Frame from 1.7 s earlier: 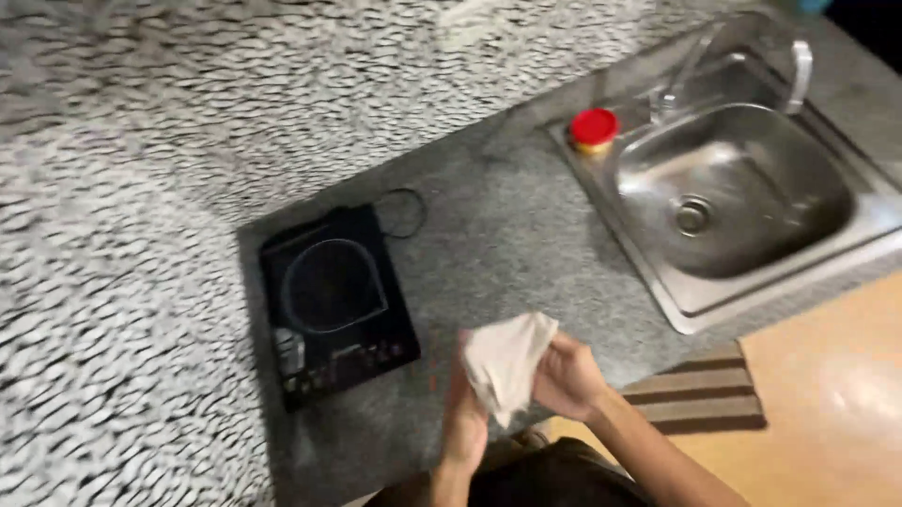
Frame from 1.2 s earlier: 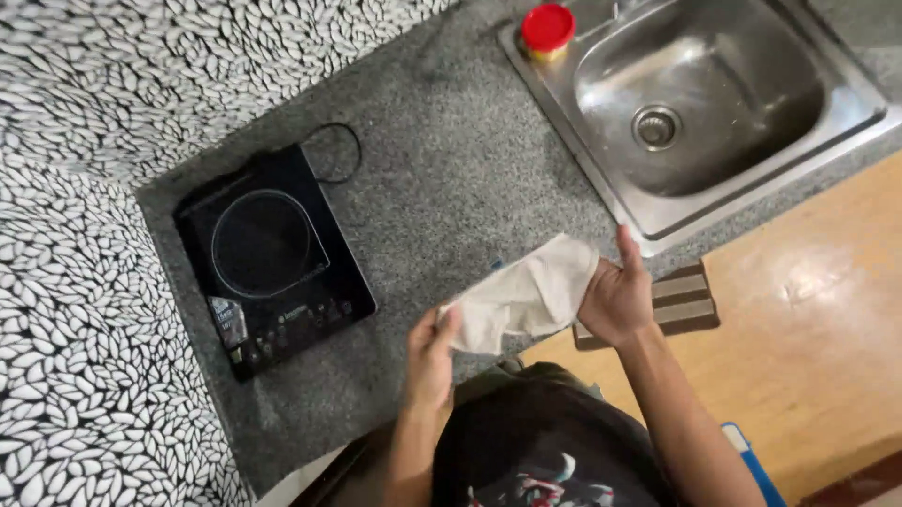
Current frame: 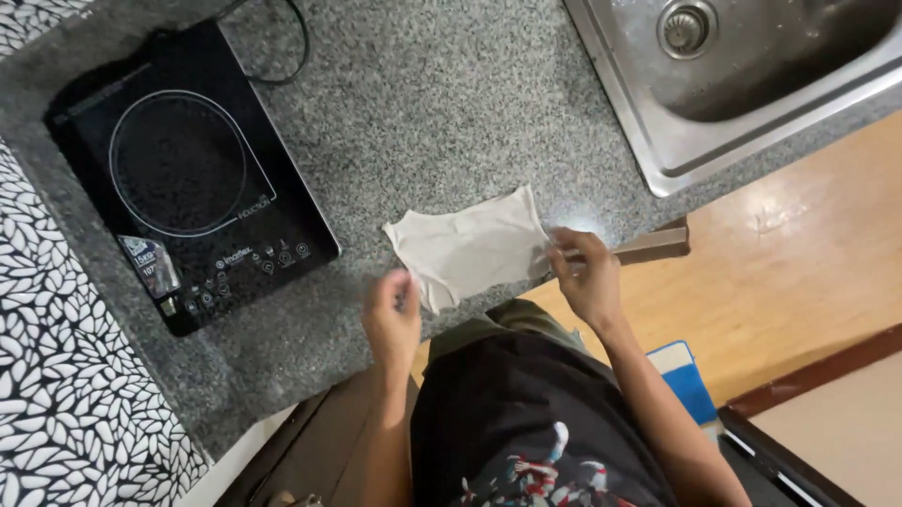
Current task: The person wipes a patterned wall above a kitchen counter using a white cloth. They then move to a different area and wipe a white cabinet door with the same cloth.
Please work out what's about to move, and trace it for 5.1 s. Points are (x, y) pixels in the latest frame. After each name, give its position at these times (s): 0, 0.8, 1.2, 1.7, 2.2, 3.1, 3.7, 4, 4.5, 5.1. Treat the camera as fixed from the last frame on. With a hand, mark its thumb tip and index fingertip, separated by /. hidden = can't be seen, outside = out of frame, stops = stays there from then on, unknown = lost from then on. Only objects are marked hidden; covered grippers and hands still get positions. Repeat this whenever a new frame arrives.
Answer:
white cloth: (469, 248) (468, 249) (460, 242) (468, 238) (512, 218) (423, 229) outside hidden hidden outside
left hand: (416, 281)/(402, 274) (413, 291)/(410, 285) (396, 258)/(373, 250) (420, 271)/(408, 274) (514, 258)/(497, 236) (402, 229)/(415, 216) outside unknown
right hand: (548, 251)/(553, 235) (551, 231)/(551, 229) (533, 205)/(546, 186) (517, 238)/(538, 213) (549, 238)/(560, 220) (452, 309)/(431, 291) (434, 253)/(437, 211) (420, 254)/(439, 210) stops

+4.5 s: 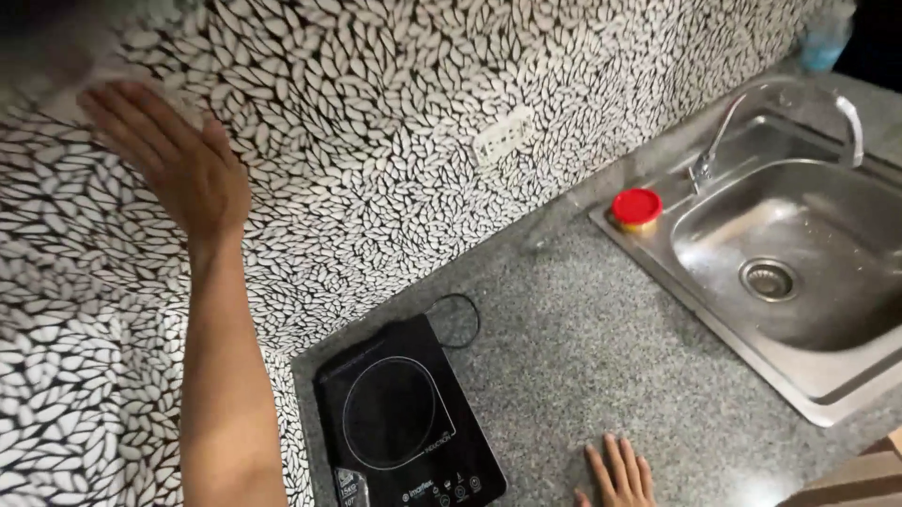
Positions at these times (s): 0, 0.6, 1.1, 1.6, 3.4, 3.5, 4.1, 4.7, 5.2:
white cloth: (124, 93) (277, 239) (278, 233) (130, 79) (74, 234) (112, 256) (272, 235) (242, 280) (306, 272)
left hand: (205, 113)/(135, 92) (349, 259)/(280, 228) (339, 250)/(280, 221) (194, 117)/(152, 84) (85, 217)/(5, 242) (138, 248)/(90, 256) (303, 240)/(275, 221) (266, 290)/(241, 277) (329, 268)/(308, 265)
right hand: (571, 486)/(588, 443) (576, 482)/(592, 443) (573, 486)/(590, 443) (575, 484)/(592, 439) (574, 478)/(590, 440) (574, 478)/(590, 441) (584, 465)/(588, 437) (580, 483)/(598, 442) (572, 480)/(590, 439)

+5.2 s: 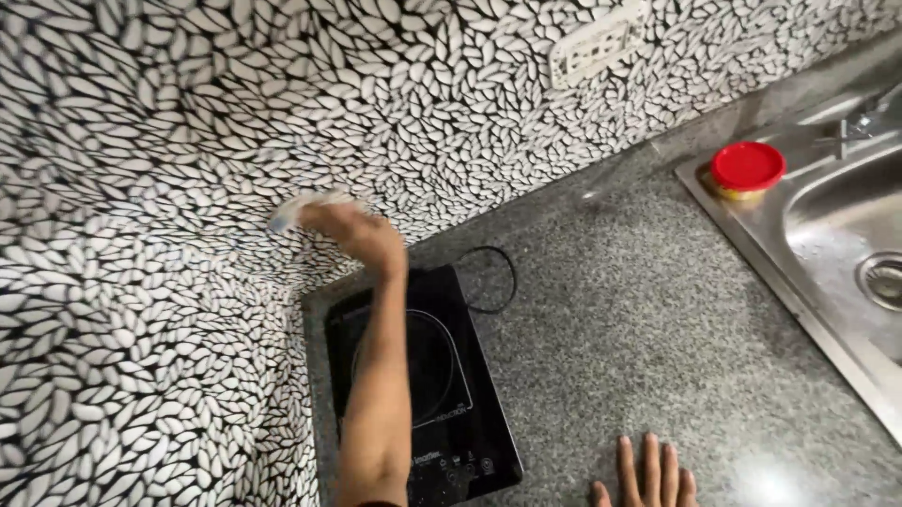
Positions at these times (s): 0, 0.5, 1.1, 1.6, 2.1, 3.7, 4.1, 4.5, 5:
white cloth: (310, 210) (249, 250) (380, 219) (330, 285) (409, 240) hidden hidden outside outside
left hand: (340, 206)/(311, 202) (285, 253)/(257, 245) (429, 221)/(375, 215) (331, 285)/(321, 286) (401, 236)/(397, 230) outside outside outside (533, 1)/outside

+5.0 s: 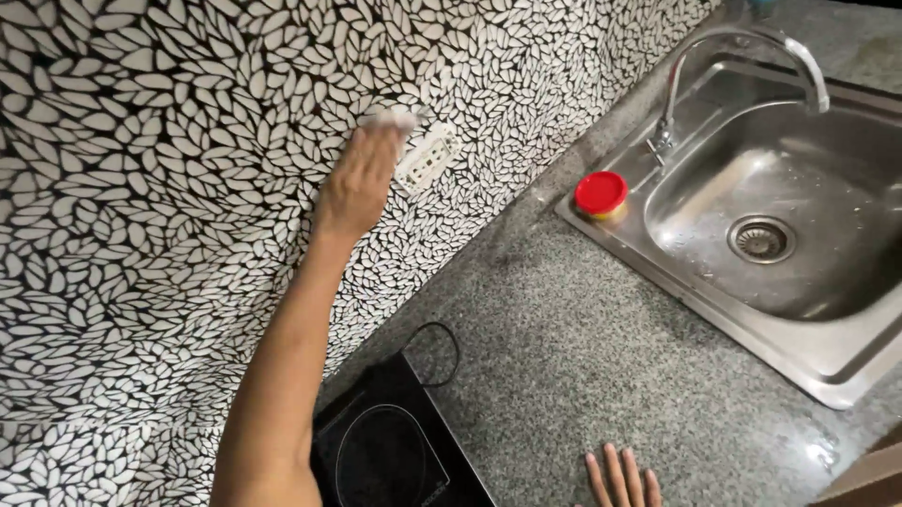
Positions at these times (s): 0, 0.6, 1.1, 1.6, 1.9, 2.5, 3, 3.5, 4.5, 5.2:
white cloth: (390, 121) outside (292, 102) (287, 191) (246, 175) (301, 217) outside (210, 243) (242, 272) (348, 196)
left hand: (366, 159)/(402, 122) (221, 48)/outside (307, 137)/(323, 112) (279, 219)/(309, 176) (261, 171)/(289, 178) (298, 252)/(312, 223) (48, 161)/outside (228, 257)/(230, 245) (280, 286)/(266, 272) (375, 220)/(369, 201)
right hand: (573, 501)/(590, 454) (573, 501)/(591, 454) outside/(596, 457) outside/(599, 458) (582, 504)/(598, 456) outside/(600, 457) (583, 502)/(598, 454) (585, 506)/(598, 456) outside/(599, 459) (603, 358)/(611, 322)

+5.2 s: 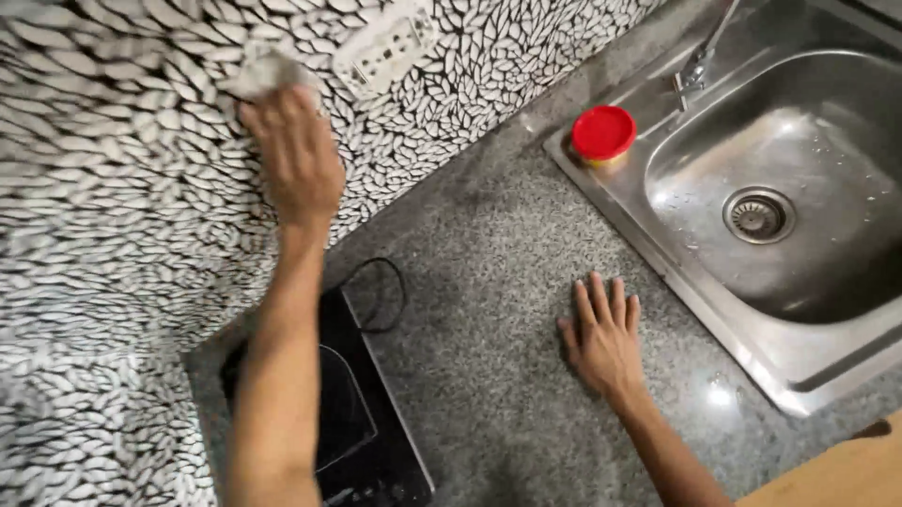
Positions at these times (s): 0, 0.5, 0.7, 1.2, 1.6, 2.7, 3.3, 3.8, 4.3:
white cloth: (269, 73) (405, 130) (390, 112) (320, 95) (401, 188) (208, 150) (287, 119) (79, 242) (334, 171)
left hand: (309, 116)/(299, 87) (402, 168)/(412, 136) (397, 156)/(404, 124) (315, 85)/(291, 51) (386, 213)/(401, 186) (227, 152)/(176, 130) (308, 150)/(301, 113) (138, 240)/(94, 239) (325, 201)/(336, 179)

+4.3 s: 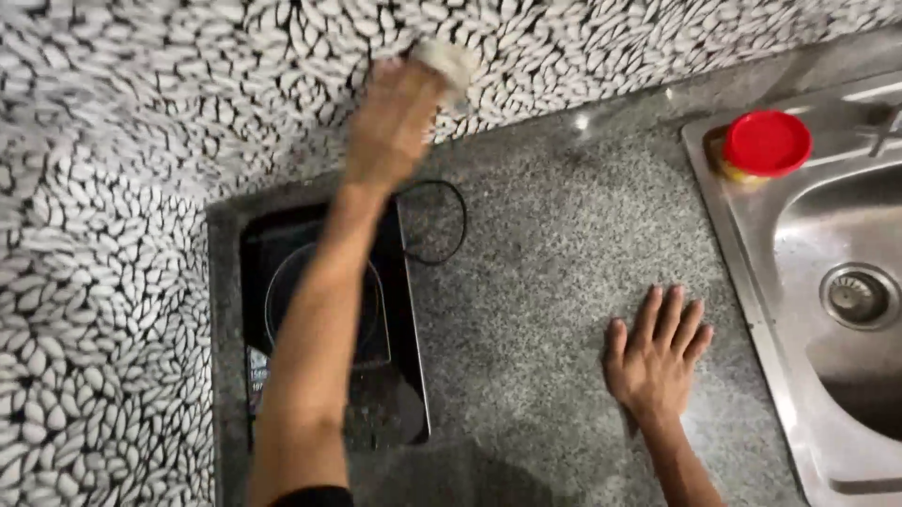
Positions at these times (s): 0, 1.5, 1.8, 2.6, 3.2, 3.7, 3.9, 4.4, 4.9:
white cloth: (443, 66) (541, 102) (491, 111) (505, 106) (815, 25) (811, 15) (810, 11) outside (683, 61)
left hand: (417, 98)/(443, 78) (538, 112)/(549, 114) (482, 128)/(492, 120) (518, 108)/(514, 110) (812, 34)/(812, 31) outside (798, 24)/outside outside (685, 74)/(675, 73)
right hand: (617, 324)/(659, 290) (615, 316)/(659, 284) (612, 319)/(652, 288) (609, 318)/(650, 286) (617, 321)/(660, 288) (637, 326)/(678, 288) (633, 323)/(673, 287) (638, 325)/(681, 288) (637, 324)/(684, 287)

